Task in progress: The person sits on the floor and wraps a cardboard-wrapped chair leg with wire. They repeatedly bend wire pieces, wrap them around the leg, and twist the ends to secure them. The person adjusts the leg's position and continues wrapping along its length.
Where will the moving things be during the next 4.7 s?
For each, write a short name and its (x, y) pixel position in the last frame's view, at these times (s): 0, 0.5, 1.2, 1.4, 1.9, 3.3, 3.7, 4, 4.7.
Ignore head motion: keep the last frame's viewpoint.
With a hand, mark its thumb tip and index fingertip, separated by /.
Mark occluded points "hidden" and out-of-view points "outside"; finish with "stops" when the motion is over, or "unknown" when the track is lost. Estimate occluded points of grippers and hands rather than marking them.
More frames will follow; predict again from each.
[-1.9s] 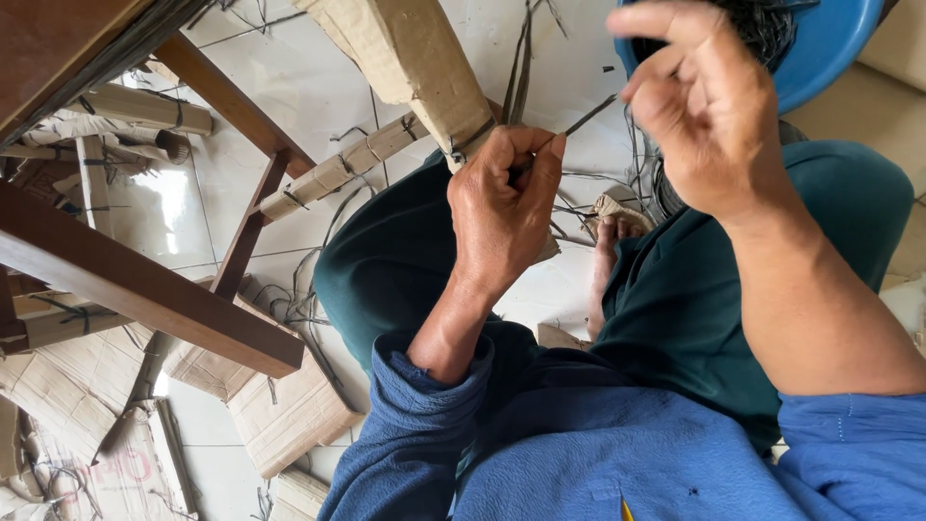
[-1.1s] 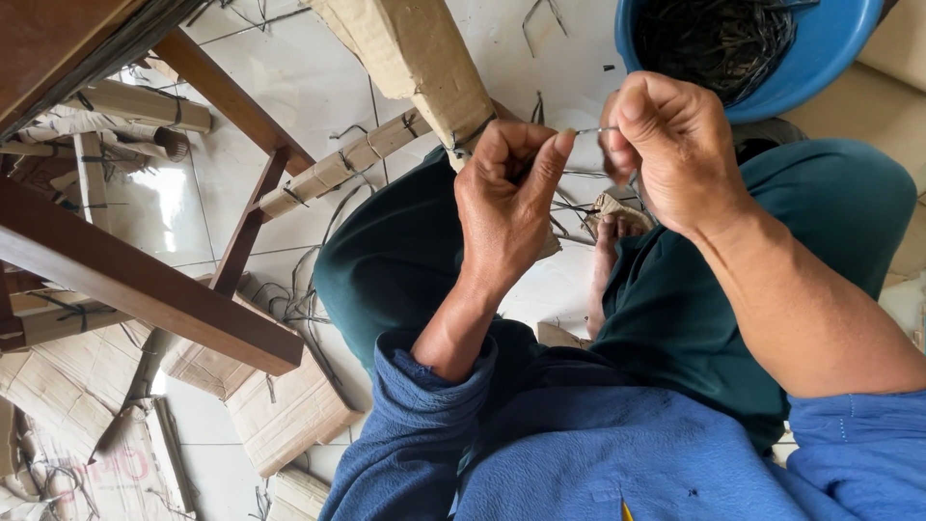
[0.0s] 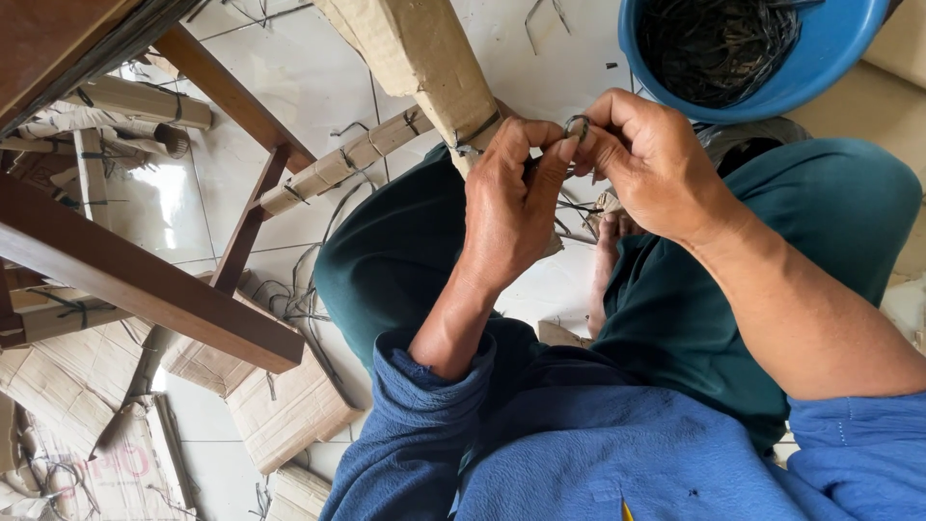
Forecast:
left hand: (565, 142)/(559, 153) (578, 155)/(574, 158) (562, 144)/(557, 151) (561, 143)/(558, 153) (563, 144)/(562, 148) (572, 143)/(577, 147) (569, 143)/(577, 145) (571, 145)/(577, 150) (585, 153)/(596, 137)
right hand: (569, 131)/(575, 150) (577, 133)/(574, 136) (579, 129)/(568, 125) (578, 127)/(566, 120) (581, 134)/(563, 120) (588, 115)/(592, 128) (584, 119)/(589, 134) (590, 111)/(595, 128) (579, 133)/(577, 134)

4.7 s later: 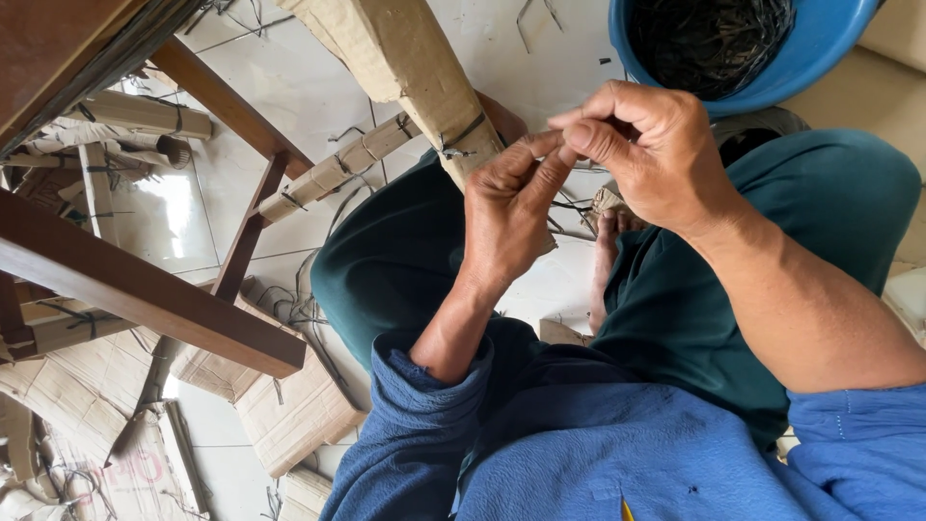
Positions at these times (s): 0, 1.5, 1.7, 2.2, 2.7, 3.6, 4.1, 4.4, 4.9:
black plastic tie string: (561, 142) (421, 58) (414, 61) (408, 49) (406, 45) (410, 40) outside outside outside
long cardboard leg sleeve: (427, 75) (427, 75) (427, 75) (427, 75) (427, 75) (427, 75) (451, 107) (446, 101) (442, 82)
left hand: (571, 151)/(582, 134) (351, 57)/(371, 64) (364, 71)/(383, 76) (351, 60)/(369, 62) (354, 58)/(372, 55) (308, 67)/(327, 58) (404, 20)/outside (370, 14)/(373, 6) (195, 3)/(235, 4)
right hand: (565, 131)/(564, 131) outside outside (425, 16)/outside (426, 1)/outside outside outside/(457, 3) outside/(455, 1) outside

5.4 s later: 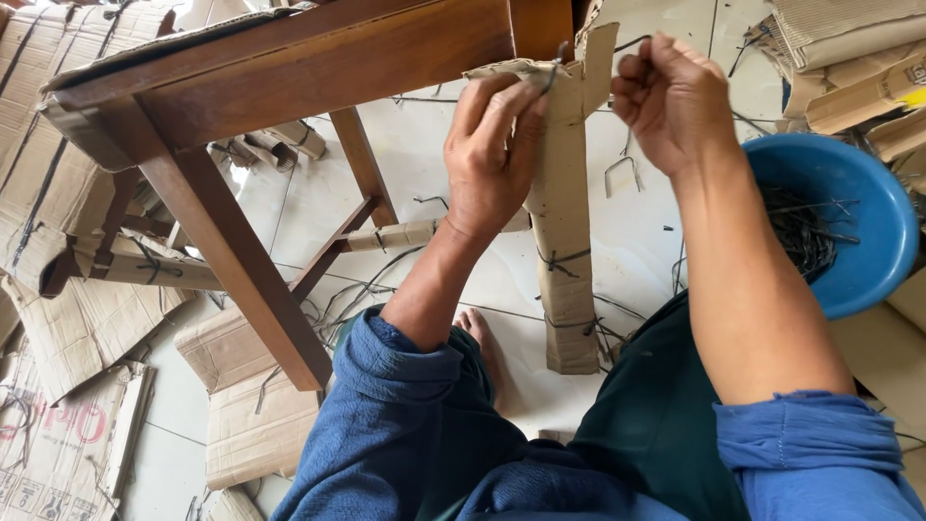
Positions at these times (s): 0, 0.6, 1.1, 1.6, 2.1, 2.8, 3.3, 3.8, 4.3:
black plastic tie string: (567, 61) (623, 73) (621, 84) (598, 83) (594, 81) (573, 82) (562, 101) (578, 91) (575, 94)
left hand: (537, 99)/(539, 79) (580, 85)/(587, 64) (569, 79)/(582, 88) (588, 80)/(597, 68) (592, 84)/(591, 87) (558, 78)/(553, 71) (532, 126)/(553, 98) (543, 99)/(564, 85) (519, 101)/(518, 111)
right hand: (656, 36)/(645, 55) (657, 62)/(658, 91) (642, 72)/(637, 96) (589, 87)/(607, 94) (595, 80)/(608, 81) (578, 97)/(585, 86) (581, 91)/(587, 101) (576, 84)/(586, 95) (626, 82)/(625, 117)

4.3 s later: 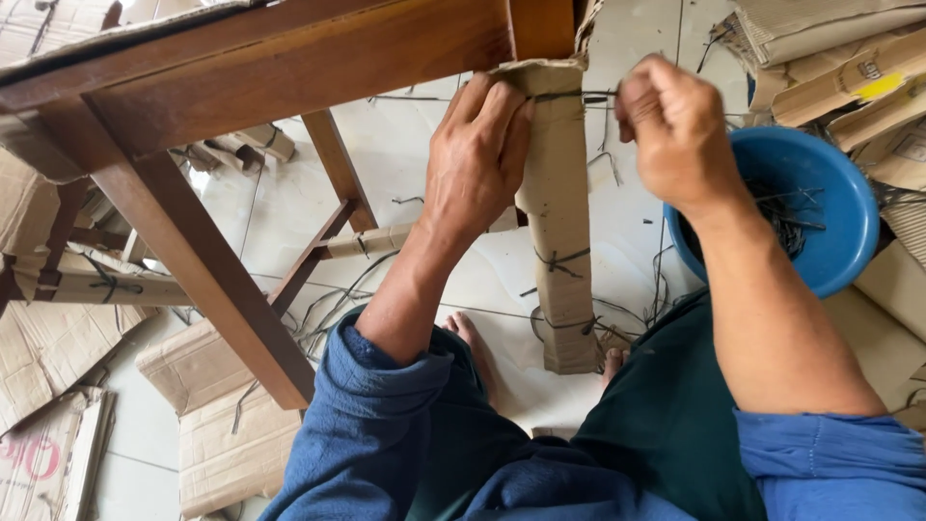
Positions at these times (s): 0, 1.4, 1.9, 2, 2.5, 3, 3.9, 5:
black plastic tie string: (576, 95) (584, 101) (598, 97) (593, 99) (582, 105) (577, 81) (579, 74) (573, 93)
left hand: (522, 104)/(519, 114) (569, 110)/(553, 122) (582, 113)/(580, 110) (582, 115)/(582, 112) (574, 109)/(567, 119) (561, 100)/(557, 104) (563, 109)/(562, 48) (574, 107)/(562, 100)
right hand: (626, 83)/(624, 118) (629, 59)/(628, 91) (658, 79)/(617, 87) (616, 83)/(598, 79) (589, 95)/(574, 86) (596, 95)/(597, 99) (595, 92)/(587, 88) (584, 87)/(580, 96)

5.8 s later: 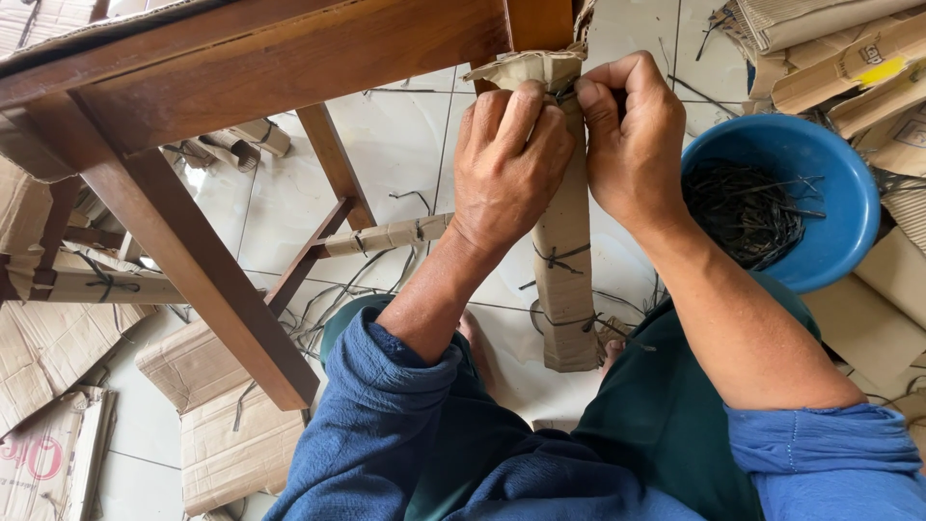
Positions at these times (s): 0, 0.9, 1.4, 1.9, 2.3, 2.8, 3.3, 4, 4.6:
black plastic tie string: (563, 93) (554, 96) (559, 90) (551, 95) (554, 96) (575, 93) (573, 92) (547, 90) (544, 91)
left hand: (544, 107)/(546, 126) (528, 119)/(530, 111) (544, 115)/(530, 80) (542, 120)/(522, 87) (545, 118)/(528, 88) (552, 98)/(548, 86) (550, 99)/(550, 104) (532, 130)/(497, 103) (528, 192)/(500, 139)
right hand: (586, 80)/(592, 92) (591, 91)/(593, 106) (599, 73)/(586, 83) (568, 74)/(580, 75) (570, 70)/(586, 77) (589, 66)/(595, 71) (586, 89)/(592, 113) (621, 79)/(603, 91) (543, 174)/(567, 117)

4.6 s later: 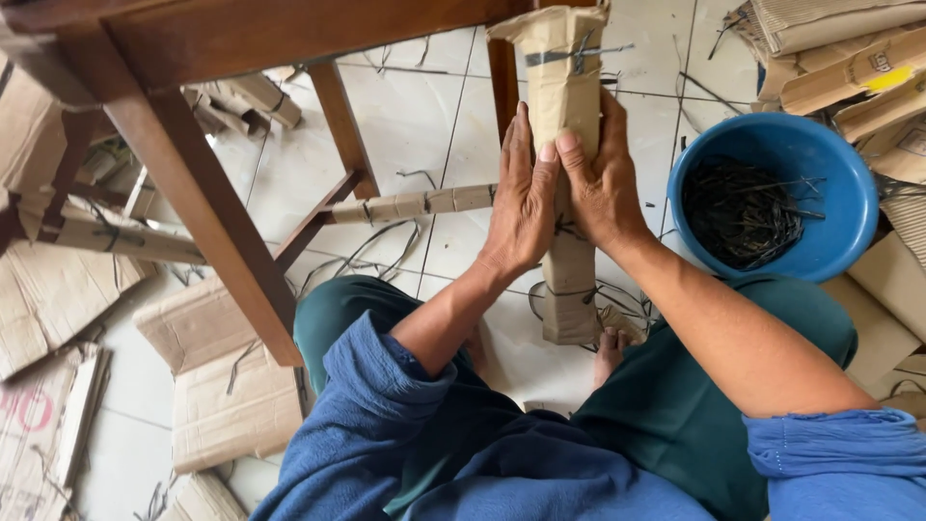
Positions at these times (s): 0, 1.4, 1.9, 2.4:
wooden chair: (304, 35) (305, 207) (319, 200) (339, 134)
long cardboard leg sleeve: (569, 177) (578, 201) (594, 238) (647, 236)
left hand: (547, 152)/(522, 104) (172, 204)/(148, 227) (172, 231)/(211, 226) (178, 289)/(183, 272)

